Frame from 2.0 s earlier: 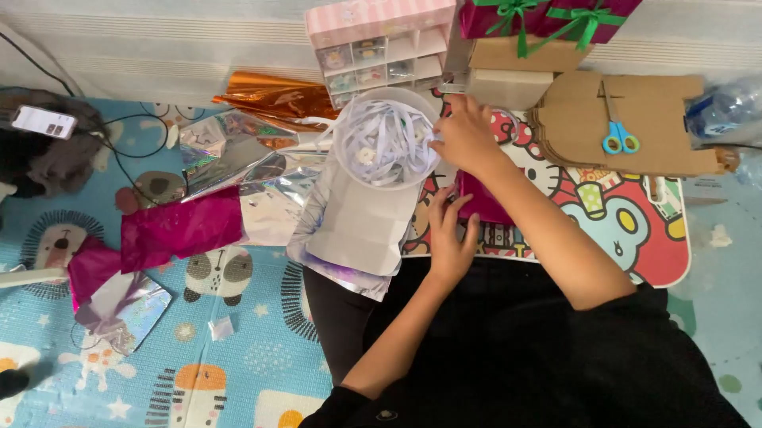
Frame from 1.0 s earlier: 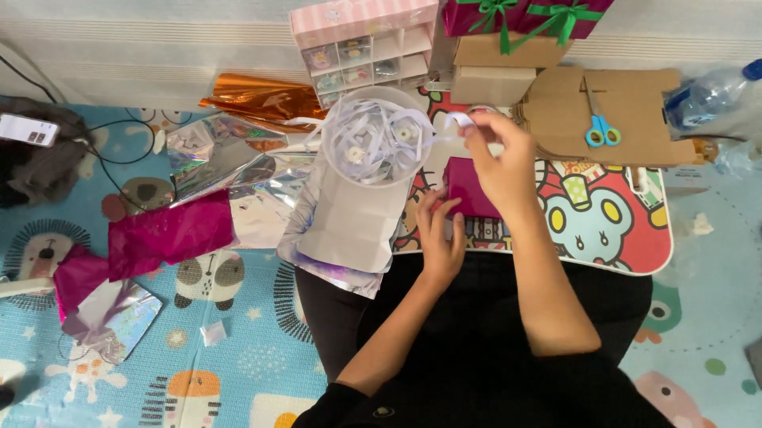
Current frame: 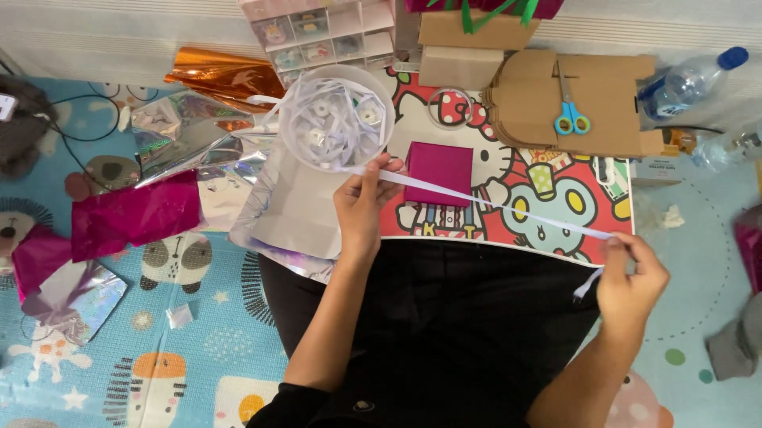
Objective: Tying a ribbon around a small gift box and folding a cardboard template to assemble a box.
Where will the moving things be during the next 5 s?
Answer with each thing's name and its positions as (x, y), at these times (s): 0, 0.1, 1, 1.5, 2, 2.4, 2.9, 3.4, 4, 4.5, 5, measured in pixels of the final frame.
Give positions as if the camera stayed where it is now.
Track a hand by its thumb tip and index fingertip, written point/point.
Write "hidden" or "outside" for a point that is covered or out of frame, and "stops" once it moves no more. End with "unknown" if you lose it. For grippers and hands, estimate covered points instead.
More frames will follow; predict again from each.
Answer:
small magenta gift box: (438, 174) (438, 174) (438, 174) (438, 174) (438, 174) (438, 174) (438, 174) (438, 174) (450, 199) (449, 202) (441, 209)
length of pale lavender ribbon: (476, 200) (483, 200) (415, 243) (422, 215) (442, 226) (451, 217) (448, 203) (458, 152) (453, 156) (450, 164) (496, 177)
left hand: (372, 167)/(389, 160) (359, 163)/(376, 155) (322, 168)/(329, 162) (345, 190)/(350, 180) (299, 182)/(262, 159) (450, 236)/(456, 229) (424, 200)/(419, 185) (424, 144)/(417, 153) (408, 151)/(407, 159) (400, 154)/(406, 160) (396, 174)/(400, 171)
right hand: (615, 247)/(613, 236) (653, 252)/(647, 238) (447, 249)/(437, 247) (454, 214)/(444, 199) (497, 213)/(488, 194) (465, 198)/(450, 215) (478, 208)/(469, 195) (507, 148)/(506, 144) (499, 154)/(495, 154) (490, 170)/(490, 176) (487, 177)/(491, 173)

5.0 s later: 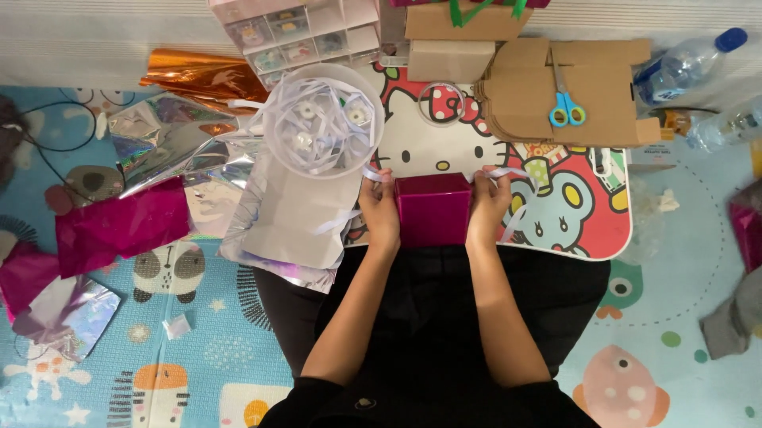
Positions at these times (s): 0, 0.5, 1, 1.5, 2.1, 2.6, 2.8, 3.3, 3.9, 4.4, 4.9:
small magenta gift box: (433, 210) (432, 211) (444, 195) (441, 192) (442, 194) (440, 192) (441, 193) (451, 200) (447, 191) (466, 220) (466, 220)
length of pale lavender ribbon: (488, 175) (485, 197) (489, 182) (482, 180) (494, 186) (499, 188) (500, 177) (505, 181) (515, 178) (516, 170) (491, 150)
left hand: (386, 177)/(390, 174) (370, 177)/(375, 170) (412, 186)/(413, 178) (432, 190)/(426, 188) (431, 188)/(427, 189) (430, 187)/(425, 186) (425, 188)/(423, 182) (468, 196)/(441, 179) (467, 190)/(452, 177) (448, 150)/(440, 146) (484, 145)/(490, 136)
right hand: (480, 175)/(483, 170) (454, 207)/(465, 184) (458, 182)/(473, 179) (490, 178)/(492, 171) (526, 180)/(549, 161) (536, 185)/(567, 149) (559, 171)/(565, 158) (542, 159)/(565, 144) (590, 163)/(645, 146) (562, 141)/(610, 115) (500, 124)/(509, 117)

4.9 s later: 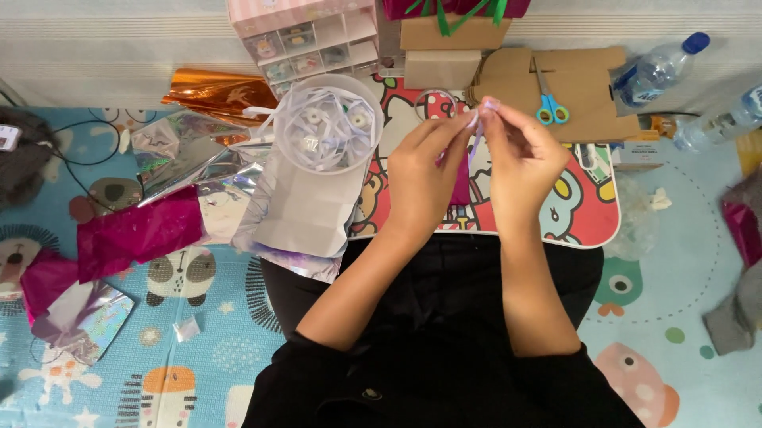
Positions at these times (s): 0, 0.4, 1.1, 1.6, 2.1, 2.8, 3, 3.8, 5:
small magenta gift box: (456, 178) (456, 178) (456, 178) (443, 176) (444, 170) (443, 168) (436, 170) (438, 184) (433, 186)
length of pale lavender ribbon: (476, 133) (473, 119) (463, 144) (462, 141) (451, 139) (459, 135) (456, 136) (465, 131) (449, 154)
left hand: (470, 129)/(474, 119) (469, 131)/(472, 116) (489, 147)/(491, 114) (448, 206)/(440, 141) (455, 199)/(432, 135) (460, 207)/(428, 127) (442, 178)/(426, 177) (449, 187)/(456, 169) (428, 154)/(427, 148)
right hand: (483, 110)/(491, 102) (467, 123)/(473, 110) (482, 126)/(489, 123) (489, 111)/(500, 109) (471, 106)/(478, 102) (491, 105)/(527, 78) (490, 108)/(524, 83) (520, 91)/(523, 82) (540, 148)/(543, 136)

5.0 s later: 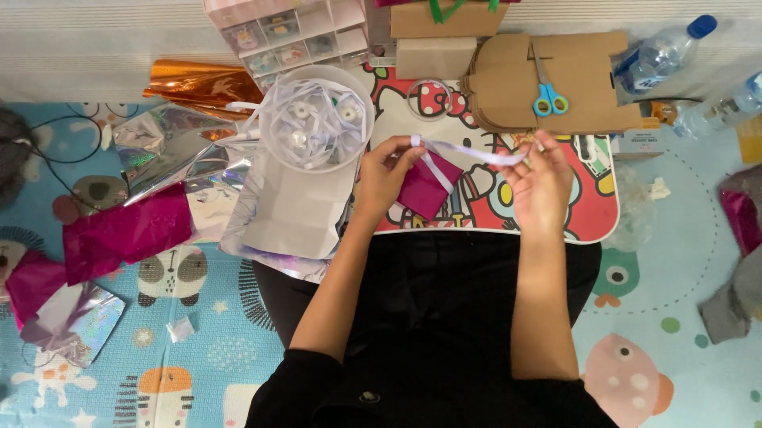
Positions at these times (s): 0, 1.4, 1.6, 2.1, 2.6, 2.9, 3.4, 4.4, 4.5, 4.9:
length of pale lavender ribbon: (443, 151) (424, 155) (423, 155) (437, 146) (434, 156) (426, 175) (431, 176) (428, 180) (429, 182) (436, 177)
left hand: (421, 151)/(420, 145) (421, 137)/(418, 132) (422, 136)/(419, 130) (425, 140)/(417, 136) (414, 146)/(410, 145) (407, 148)/(405, 150) (392, 161)/(393, 166) (392, 177)/(391, 179) (393, 175)/(391, 178) (405, 179)/(411, 178)
right hand: (537, 142)/(539, 129) (437, 168)/(435, 151) (436, 168)/(429, 152) (455, 144)/(462, 132) (475, 151)/(484, 145) (452, 181)/(455, 173) (492, 185)/(507, 178) (490, 175)/(487, 173) (490, 160)/(482, 160) (458, 131)/(451, 132)

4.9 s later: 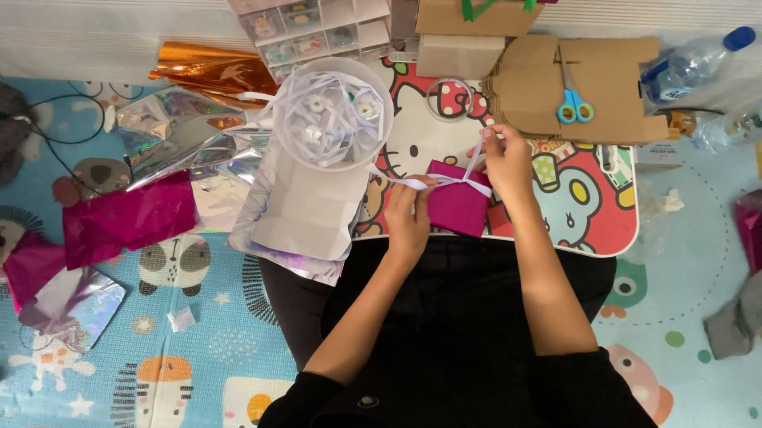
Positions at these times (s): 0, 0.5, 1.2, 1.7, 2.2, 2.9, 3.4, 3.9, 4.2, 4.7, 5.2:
small magenta gift box: (458, 199) (459, 198) (458, 187) (458, 185) (457, 186) stops
left hand: (431, 183)/(438, 182) (449, 224)/(461, 226) (453, 217)/(453, 213) (450, 219)/(447, 215) (437, 250)/(457, 252) (441, 197)/(434, 199) (431, 207)/(431, 208) (458, 174)/(459, 172) (456, 181)/(459, 171) (451, 174)/(459, 167) (451, 173)/(454, 171)
right hand: (487, 133)/(479, 133) (492, 125)/(481, 127) (471, 155)/(453, 150) (469, 159)/(472, 155) (472, 160)/(476, 156) (466, 160)/(468, 156) (468, 157)/(471, 157) (468, 155)/(471, 155) (487, 160)/(487, 158) (457, 195)/(458, 190) (468, 162)/(469, 159)

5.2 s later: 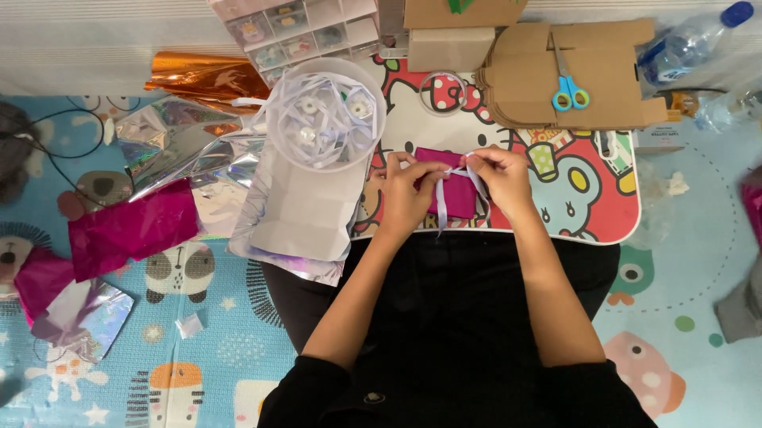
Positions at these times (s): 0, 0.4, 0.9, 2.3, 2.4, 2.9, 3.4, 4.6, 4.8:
left hand: (444, 170)/(447, 167) (444, 160)/(445, 154) (445, 163)/(446, 161) (447, 155)/(437, 154) (447, 157)/(435, 157) (446, 170)/(442, 161) (444, 172)/(443, 160) (446, 171)/(444, 172) (442, 170)/(441, 171)
right hand: (461, 158)/(462, 155) (459, 169)/(462, 160) (437, 181)/(439, 175) (448, 176)/(447, 175) (446, 172)/(450, 170) (453, 164)/(460, 158) (447, 171)/(493, 132) (450, 173)/(453, 142) (449, 171)/(452, 144)

